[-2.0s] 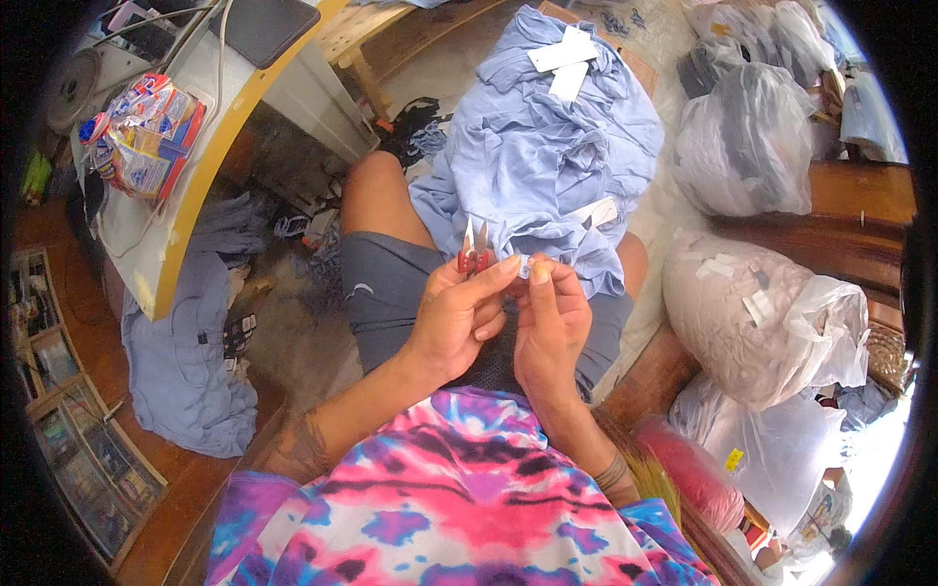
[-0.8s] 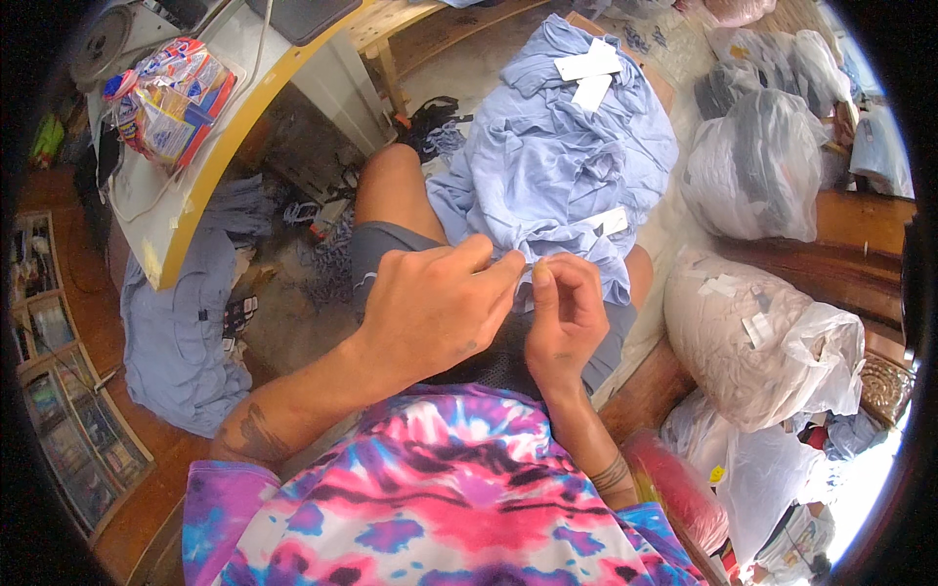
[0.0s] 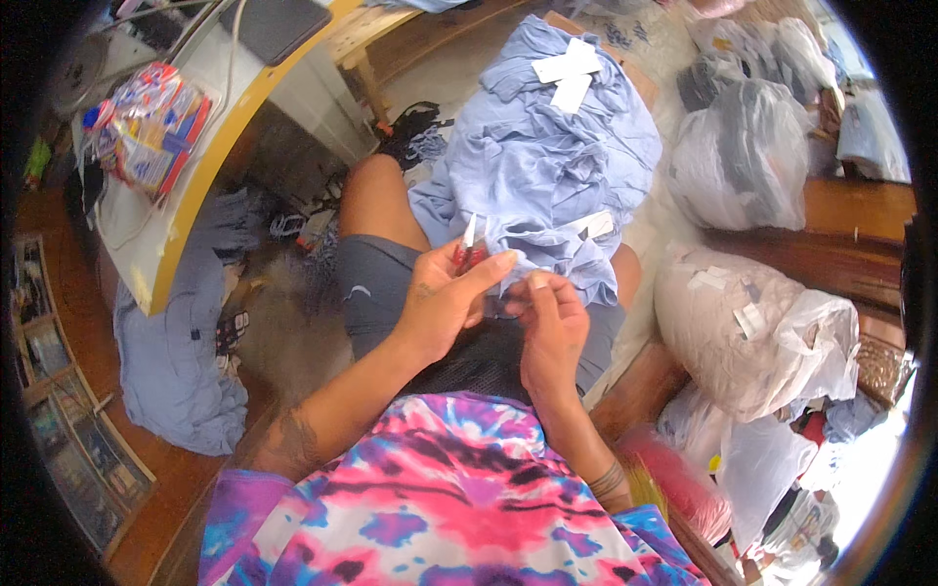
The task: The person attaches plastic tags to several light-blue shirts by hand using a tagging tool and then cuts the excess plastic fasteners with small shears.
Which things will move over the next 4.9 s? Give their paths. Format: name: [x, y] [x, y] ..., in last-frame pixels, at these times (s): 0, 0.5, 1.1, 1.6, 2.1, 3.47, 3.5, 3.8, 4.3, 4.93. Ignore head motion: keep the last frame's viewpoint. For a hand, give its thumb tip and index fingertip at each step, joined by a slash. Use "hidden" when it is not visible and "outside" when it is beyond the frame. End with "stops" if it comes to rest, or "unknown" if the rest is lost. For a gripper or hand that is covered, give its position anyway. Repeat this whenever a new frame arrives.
red-handled thread snips: [471, 249] [443, 245] [382, 149] [438, 228] [484, 219] [541, 319] [539, 321] [508, 320] [476, 283] [463, 248]
left hand: [506, 257]/[490, 271] [466, 245]/[455, 262] [415, 146]/[407, 163] [462, 230]/[444, 206] [509, 230]/[507, 223] [546, 332]/[550, 323] [545, 336]/[547, 321] [534, 330]/[524, 307] [507, 276]/[499, 284] [495, 256]/[486, 262]
right hand: [537, 278]/[526, 281] [482, 278]/[474, 285] [522, 259]/[520, 268] [581, 222]/[580, 226] [555, 251]/[520, 263] [565, 304]/[567, 271] [565, 304]/[568, 272] [546, 301]/[548, 273] [516, 297]/[519, 267] [529, 250]/[507, 245]

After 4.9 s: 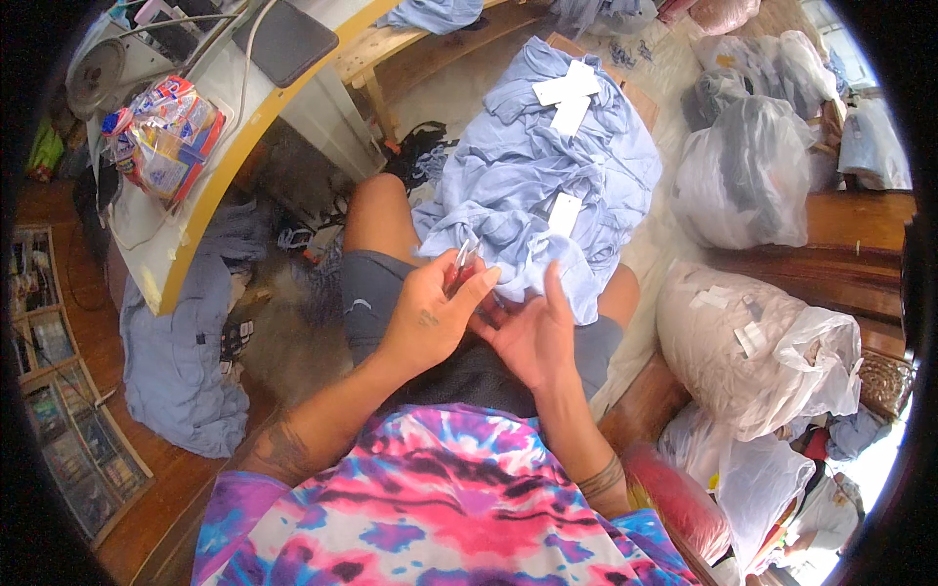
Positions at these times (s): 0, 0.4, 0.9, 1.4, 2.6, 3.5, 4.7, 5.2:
red-handled thread snips: [463, 265] [530, 117] [478, 250] [485, 293] [472, 296] stops
light-blue shirt with white tag: [516, 249] [567, 194] [545, 205] [533, 212] [526, 213] [525, 212] stops
left hand: [493, 274]/[485, 279] [572, 145]/[558, 143] [517, 260]/[510, 250] [500, 305]/[495, 268] [490, 306]/[488, 264] [484, 302]/[483, 265] [486, 298]/[484, 268] [482, 294]/[480, 267]
right hand: [528, 269]/[507, 263] [628, 170]/[625, 152] [558, 272]/[515, 276] [545, 259]/[521, 263] [539, 252]/[501, 253] [529, 256]/[513, 259] stops

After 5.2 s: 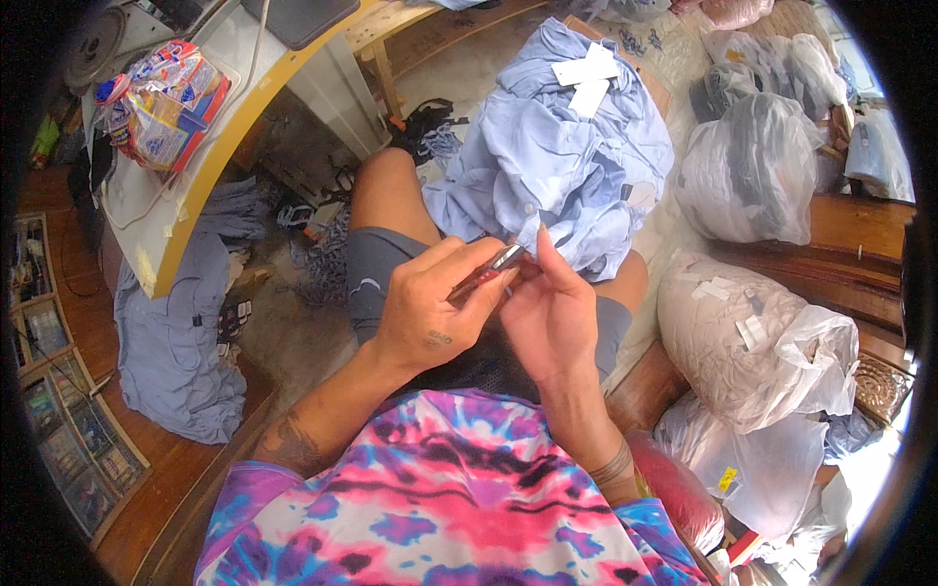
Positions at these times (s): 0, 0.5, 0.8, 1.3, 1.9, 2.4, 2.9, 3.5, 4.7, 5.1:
red-handled thread snips: [487, 271] [490, 272] [488, 271] [486, 280] [492, 274] [490, 261] [490, 271] [472, 281] [467, 249] [466, 231]
light-blue shirt with white tag: [541, 192] [541, 195] [541, 196] [546, 197] [551, 192] [560, 189] [571, 192] [571, 197] [580, 185] [578, 177]
left hand: [502, 276]/[501, 247] [500, 274]/[501, 247] [501, 275]/[500, 249] [494, 292]/[497, 261] [466, 269]/[505, 289] [471, 253]/[507, 281] [501, 293]/[510, 269] [488, 304]/[499, 272] [505, 261]/[497, 245] [493, 242]/[489, 243]
right hand: [552, 234]/[529, 242] [554, 232]/[532, 240] [554, 232]/[538, 243] [546, 231]/[537, 247] [516, 231]/[507, 243] [558, 263]/[575, 220] [544, 273]/[538, 235] [548, 283]/[533, 258] [524, 273]/[529, 249] [527, 270]/[529, 258]

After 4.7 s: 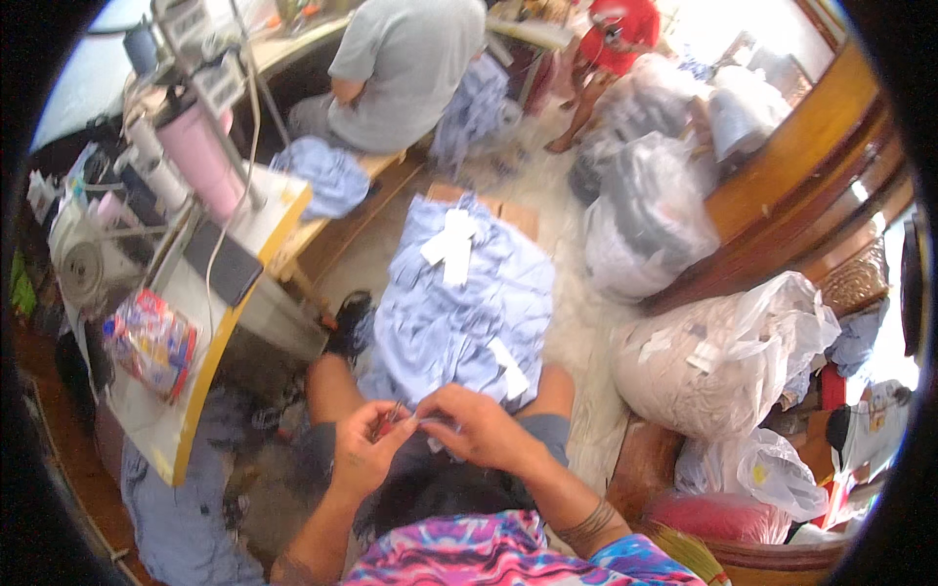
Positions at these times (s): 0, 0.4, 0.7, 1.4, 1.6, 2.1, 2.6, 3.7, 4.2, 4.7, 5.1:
red-handled thread snips: [387, 425] [387, 412] [388, 401] [398, 402] [394, 421] [392, 429] [383, 402] [389, 428] [389, 426] stops
light-blue shirt with white tag: [448, 355] [450, 347] [444, 350] [442, 359] [431, 365] [431, 366] [434, 366] [424, 362] stops
left hand: [415, 425]/[407, 416] [407, 413]/[406, 415] [416, 402]/[414, 405] [424, 401]/[424, 402] [411, 420]/[413, 411] [417, 425]/[405, 408] [398, 401]/[405, 407] [400, 433]/[402, 424] [399, 432]/[400, 422] [395, 427]/[404, 424] [394, 425]/[407, 422]
right hand: [430, 429]/[427, 412] [434, 426]/[431, 418] [434, 425]/[442, 417] [457, 396]/[451, 399] [451, 394]/[451, 399] [440, 396]/[440, 404] [435, 401]/[431, 413] [424, 397]/[421, 402] [421, 394]/[419, 399] stops

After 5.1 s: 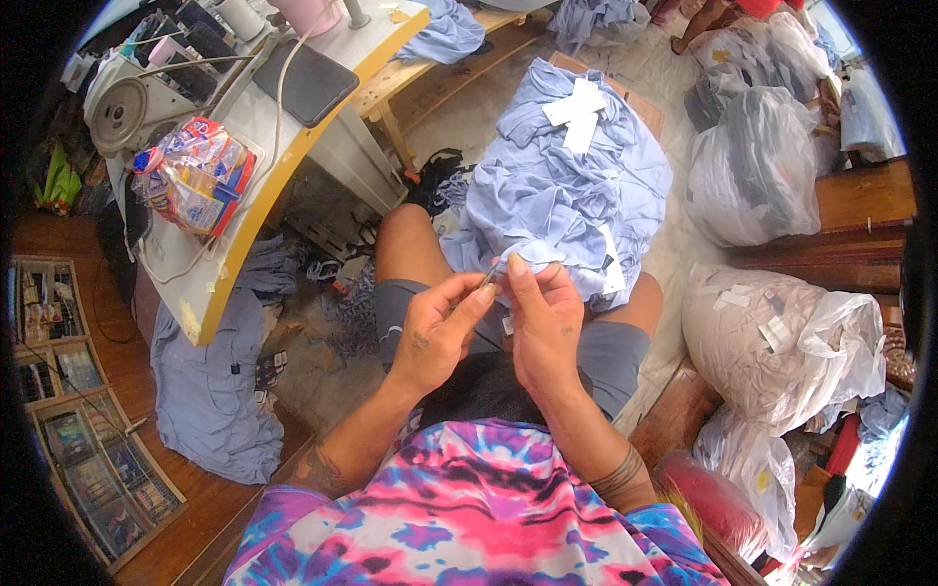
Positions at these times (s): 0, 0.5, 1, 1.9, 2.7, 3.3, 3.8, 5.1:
red-handled thread snips: [481, 287] [467, 292] [465, 258] [487, 291] [484, 288] [476, 289] [467, 273] [472, 309]
light-blue shirt with white tag: [539, 223] [538, 222] [540, 222] [538, 223] [540, 223] [537, 224] [536, 223] [549, 244]
left hand: [485, 294]/[498, 294] [482, 291]/[488, 288] [491, 257]/[493, 266] [499, 300]/[499, 292] [495, 296]/[499, 290] [488, 289]/[493, 296] [490, 264]/[487, 263] [507, 322]/[491, 329]
right hand: [519, 265]/[518, 267] [525, 261]/[523, 264] [533, 262]/[528, 268] [530, 262]/[529, 269] [522, 259]/[525, 268] [508, 264]/[516, 273] [521, 263]/[526, 271] [588, 257]/[596, 264]

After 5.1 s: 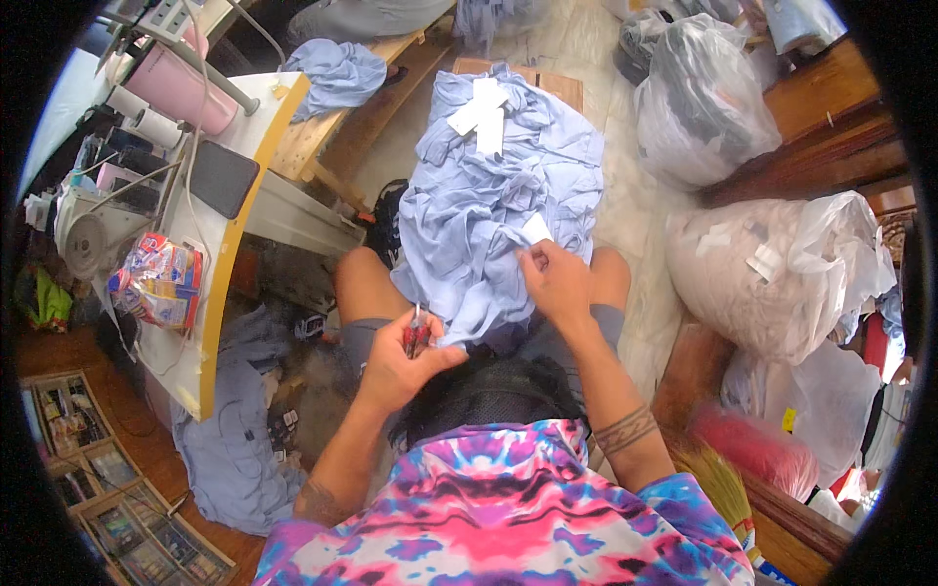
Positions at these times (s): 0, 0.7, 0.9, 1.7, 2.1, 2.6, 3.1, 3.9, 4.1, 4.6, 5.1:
red-handled thread snips: [415, 334] [433, 297] [428, 306] [431, 314] [453, 339] [461, 326] [459, 330] [456, 332] [455, 332] [446, 334] [437, 345]
light-blue shirt with white tag: [476, 252] [484, 231] [482, 218] [485, 212] [484, 217] [478, 221] [481, 222] [483, 219] [481, 220] stops
left hand: [449, 338]/[438, 347] [466, 294]/[462, 302] [450, 293]/[450, 307] [417, 296]/[447, 294] [446, 319]/[475, 316] [452, 316]/[484, 316] [448, 317]/[481, 315] [444, 316]/[479, 315] [442, 315]/[478, 315] [434, 316]/[466, 315] [427, 316]/[445, 315]
right hand: [525, 251]/[537, 255] [515, 192]/[531, 220] [482, 315]/[469, 335] [480, 270]/[469, 270] [490, 278]/[485, 283] [486, 277]/[476, 294] [486, 283]/[469, 294] [484, 283]/[467, 294] [481, 282]/[465, 292] [473, 292]/[466, 294] [461, 306]/[464, 297]

